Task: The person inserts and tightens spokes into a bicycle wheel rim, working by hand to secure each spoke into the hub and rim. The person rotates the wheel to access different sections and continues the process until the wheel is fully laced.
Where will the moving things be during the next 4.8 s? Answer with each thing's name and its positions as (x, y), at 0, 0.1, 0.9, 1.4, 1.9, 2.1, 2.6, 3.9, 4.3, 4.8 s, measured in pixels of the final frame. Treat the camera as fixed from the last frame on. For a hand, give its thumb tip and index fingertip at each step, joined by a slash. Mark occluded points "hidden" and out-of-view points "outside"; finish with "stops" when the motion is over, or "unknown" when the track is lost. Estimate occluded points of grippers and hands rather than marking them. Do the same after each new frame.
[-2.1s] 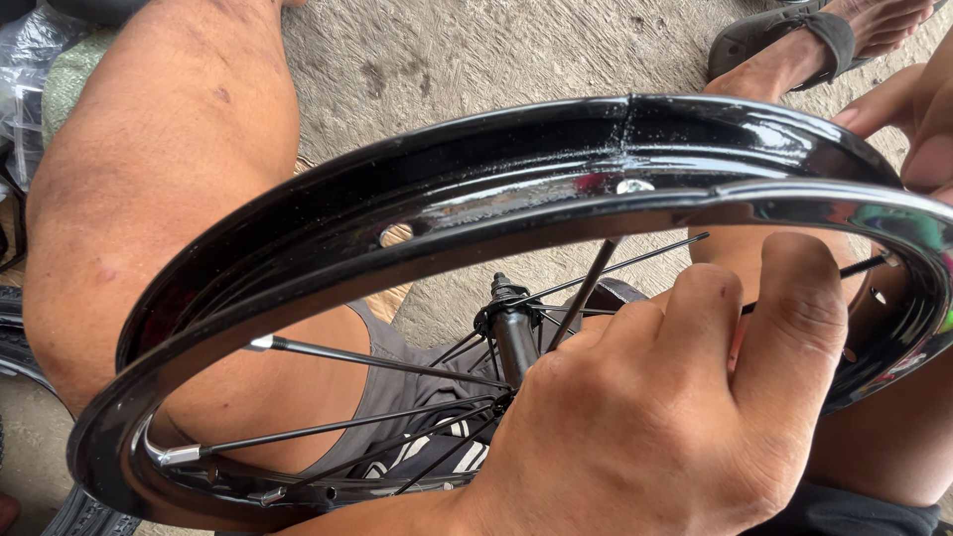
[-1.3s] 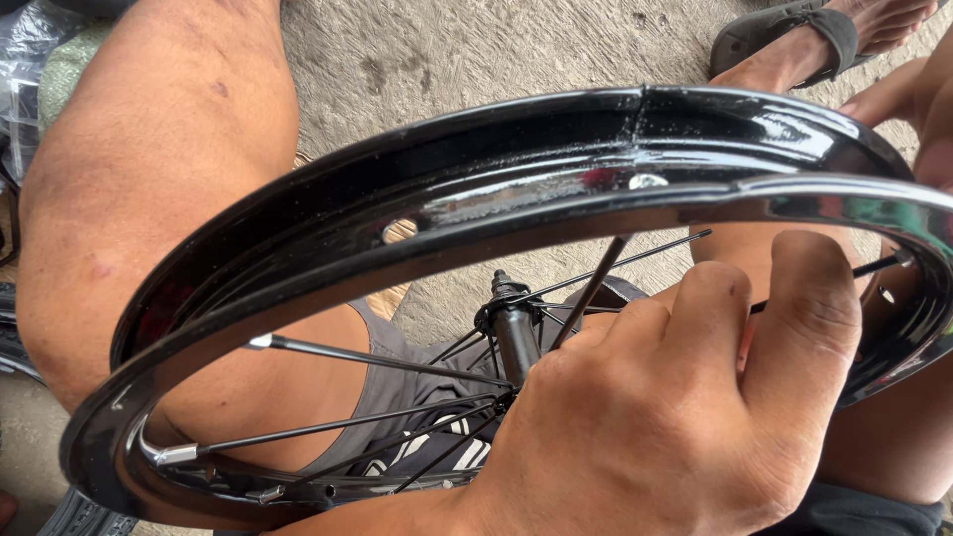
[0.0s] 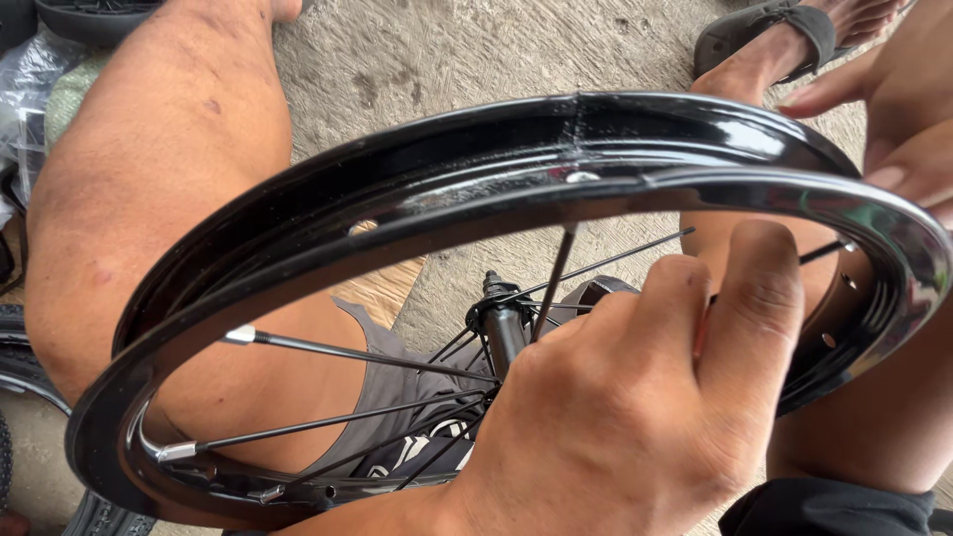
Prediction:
black spoked bicycle wheel: (503, 331) (501, 324) (462, 338) (418, 381) (434, 384) (431, 387) (434, 387) (434, 382) stops
left hand: (760, 332)/(753, 220) (713, 325)/(733, 216) (702, 257)/(689, 233) (600, 402)/(600, 377) (641, 429)/(640, 402) (638, 428)/(635, 405) (645, 432)/(636, 408) (648, 428)/(641, 405) (650, 420)/(645, 406) (649, 419)/(642, 404)
right hand: (806, 129)/(808, 97) (804, 140)/(796, 102) (732, 252)/(714, 197) (636, 387)/(637, 360) (661, 406)/(678, 390) (658, 410)/(674, 396) (672, 423)/(684, 402) (674, 412)/(681, 390) stops

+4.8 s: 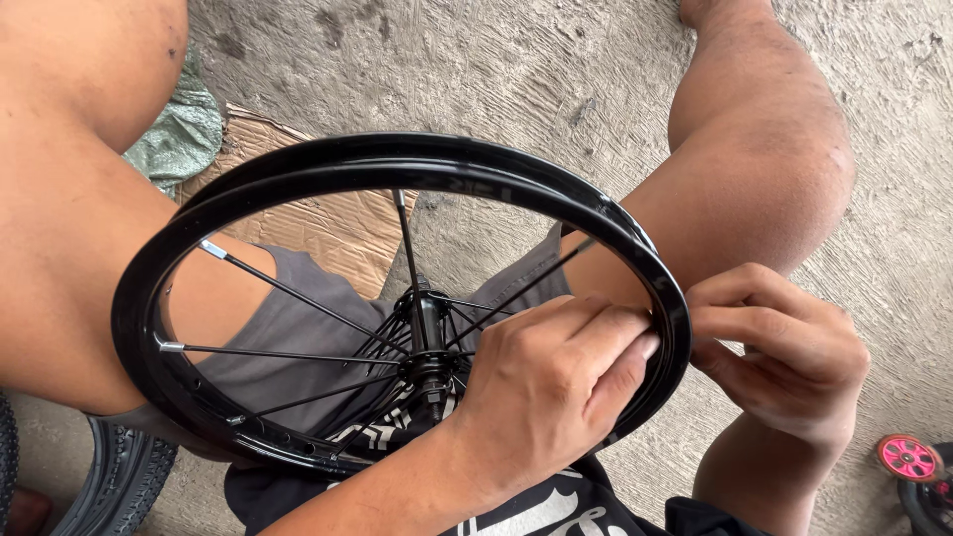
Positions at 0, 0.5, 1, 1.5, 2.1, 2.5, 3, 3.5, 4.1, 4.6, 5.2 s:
black spoked bicycle wheel: (424, 322) (424, 322) (426, 321) (427, 322) (423, 320) (424, 319) (425, 317) (425, 317) (425, 316) (425, 315) (420, 294)
left hand: (648, 341)/(640, 327) (651, 345)/(639, 326) (650, 347)/(641, 325) (651, 343)/(646, 326) (647, 342)/(642, 317) (648, 341)/(636, 317) (643, 339)/(635, 316) (648, 334)/(639, 312) (648, 342)/(636, 315) (641, 334)/(635, 321) (512, 393)/(527, 346)
right hand: (672, 340)/(685, 311) (676, 339)/(685, 313) (679, 343)/(690, 314) (684, 342)/(690, 311) (694, 319)/(692, 279) (691, 316)/(691, 279) (691, 313)/(691, 275) (688, 321)/(690, 273) (686, 325)/(691, 277) (696, 332)/(693, 270) (652, 202)/(649, 151)

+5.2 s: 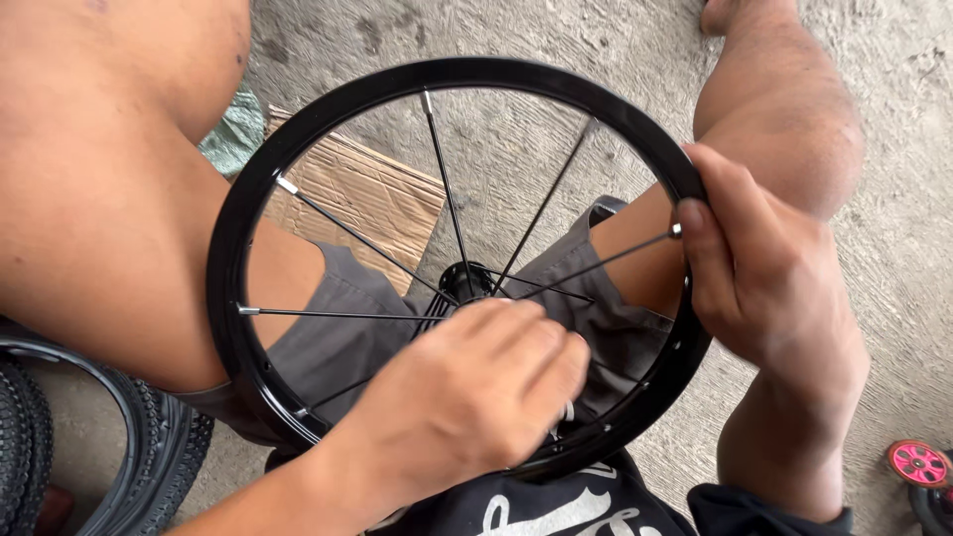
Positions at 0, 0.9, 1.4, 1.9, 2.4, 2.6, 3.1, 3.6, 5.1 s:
black spoked bicycle wheel: (465, 283) (467, 252) (434, 260) (447, 269) (453, 268) stops
left hand: (556, 377)/(571, 331) (645, 314)/(635, 294) (627, 306)/(621, 296) (646, 323)/(637, 302) (646, 321)/(623, 314) (640, 319)/(620, 310) (640, 315)/(625, 306) (642, 321)/(624, 311) (646, 317)/(632, 305)
right hand: (686, 198)/(684, 150) (724, 118)/(726, 65) (666, 322)/(668, 301) (666, 321)/(671, 306) (668, 323)/(674, 308) (667, 322)/(676, 305) (661, 323)/(675, 305) (666, 318)/(676, 308) (667, 317)/(684, 297)

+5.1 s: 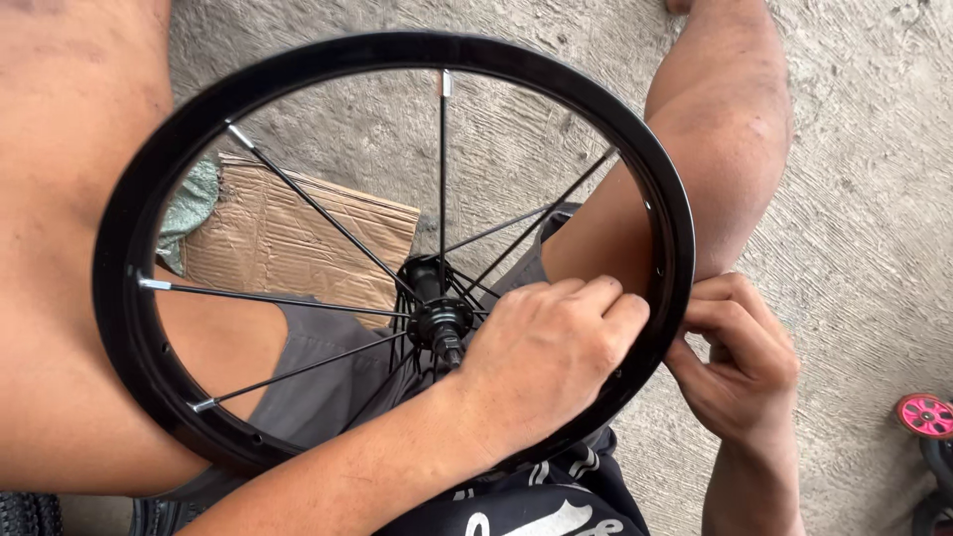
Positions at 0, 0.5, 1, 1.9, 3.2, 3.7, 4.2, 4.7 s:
black spoked bicycle wheel: (429, 295) (427, 295) (430, 295) (438, 297) (440, 295) (439, 296) (451, 291) (446, 293)
right hand: (652, 326)/(667, 306) (657, 320)/(666, 310) (654, 330)/(667, 304) (655, 322)/(672, 311) (673, 321)/(681, 303) stops

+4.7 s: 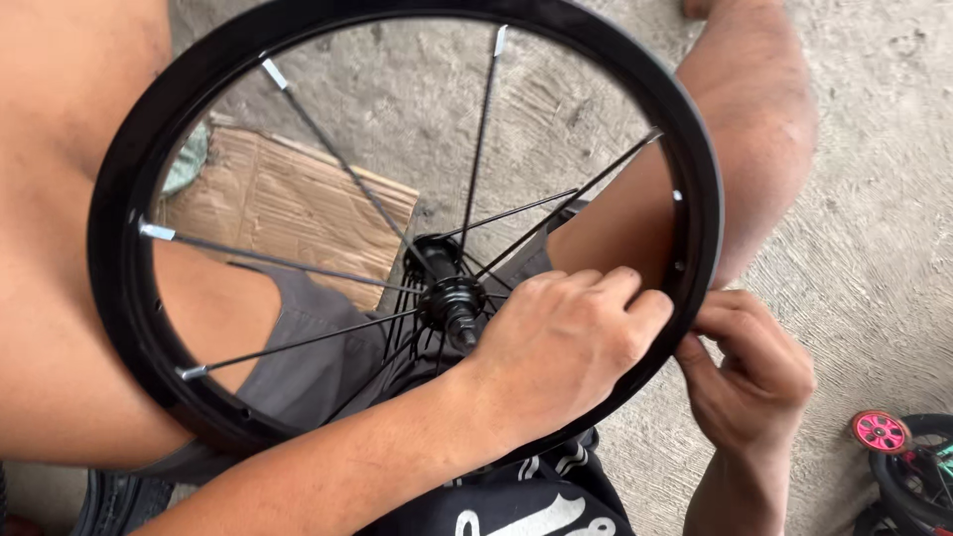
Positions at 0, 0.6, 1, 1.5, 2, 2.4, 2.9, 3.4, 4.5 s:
left hand: (635, 324)/(628, 318) (633, 328)/(627, 319) (632, 320)/(625, 318) (633, 323)/(624, 319) (635, 322)/(624, 318) (628, 314)/(623, 308) (615, 326)/(615, 319) (628, 321)/(635, 306) (642, 326)/(639, 299)
right hand: (671, 323)/(682, 304) (668, 322)/(683, 305) (664, 323)/(686, 301) (668, 320)/(679, 305) (677, 319)/(689, 310) (723, 271)/(733, 248) (687, 301)/(679, 285) (723, 299)/(705, 303) (664, 381)/(635, 366)

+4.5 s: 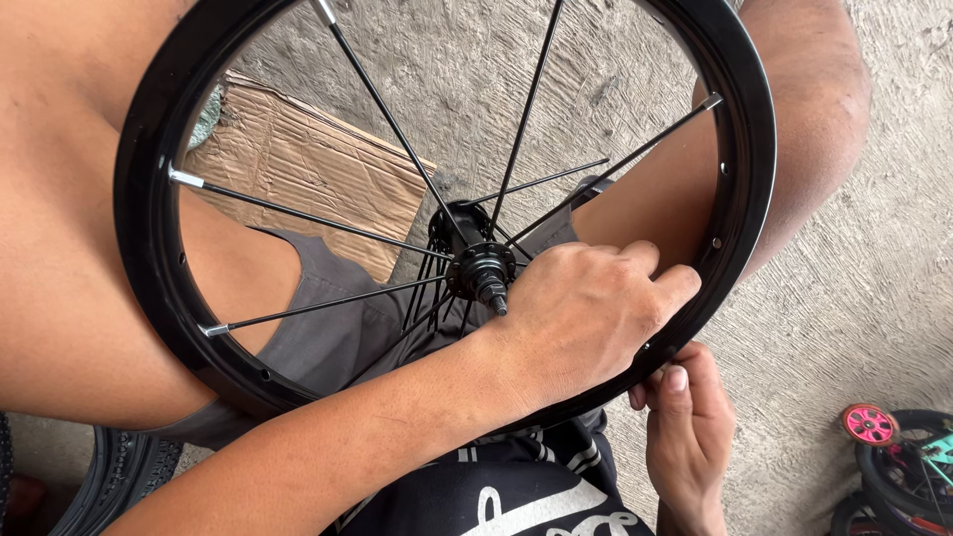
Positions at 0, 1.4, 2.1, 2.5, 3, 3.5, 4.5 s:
black spoked bicycle wheel: (472, 247) (484, 245) (483, 241) (479, 244) (478, 231) (475, 230) (465, 229)
left hand: (658, 312)/(656, 284) (662, 287)/(668, 275) (665, 298)/(674, 275) (672, 316)/(667, 280) (656, 313)/(661, 279) (662, 296)/(681, 279) (673, 252)/(682, 225)
right hand: (674, 367)/(645, 351) (550, 423)/(558, 420) (639, 381)/(647, 372) (647, 357)/(668, 347) (645, 361)/(661, 360) (748, 328)/(736, 310) (821, 231)/(807, 191)

